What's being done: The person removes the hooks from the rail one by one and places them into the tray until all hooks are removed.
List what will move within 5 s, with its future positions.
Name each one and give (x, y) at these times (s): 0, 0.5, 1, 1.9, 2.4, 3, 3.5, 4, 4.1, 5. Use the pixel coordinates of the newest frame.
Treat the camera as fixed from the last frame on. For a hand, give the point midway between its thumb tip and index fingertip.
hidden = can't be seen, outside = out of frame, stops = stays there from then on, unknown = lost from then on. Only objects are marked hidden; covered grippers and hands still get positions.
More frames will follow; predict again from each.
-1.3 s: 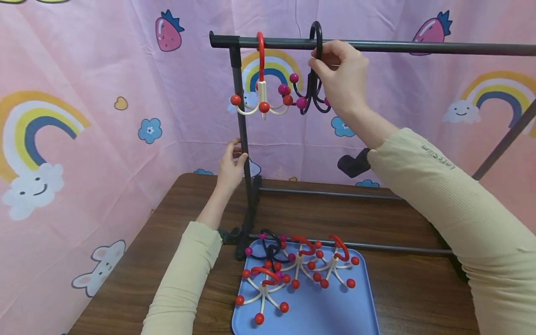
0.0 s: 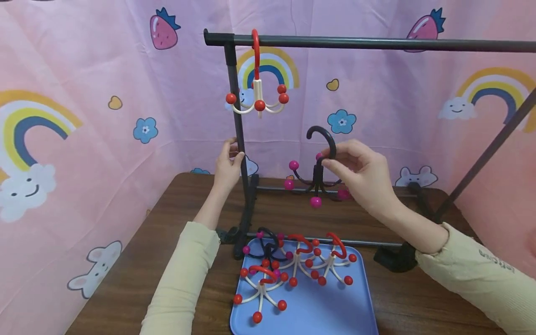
black multi-prong hook with magenta balls: (318, 173) (313, 228) (305, 267) (304, 282) (304, 287) stops
red and white multi-prong hook with red balls: (258, 87) (258, 87) (258, 87) (258, 87) (258, 87) (258, 87) (258, 87) (258, 87) (258, 87) (269, 80)
right hand: (316, 158) (309, 217) (300, 258) (303, 274) (302, 281) (303, 259) (288, 168) (262, 87) (255, 78) (253, 51)

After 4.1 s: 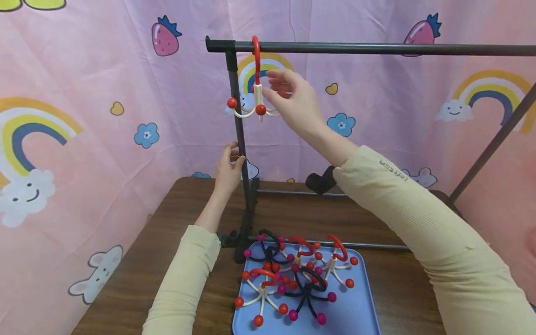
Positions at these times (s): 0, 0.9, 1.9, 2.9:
red and white multi-prong hook with red balls: (258, 91) (269, 86) (322, 141) (341, 239)
right hand: (256, 84) (254, 58) (312, 115) (340, 224)

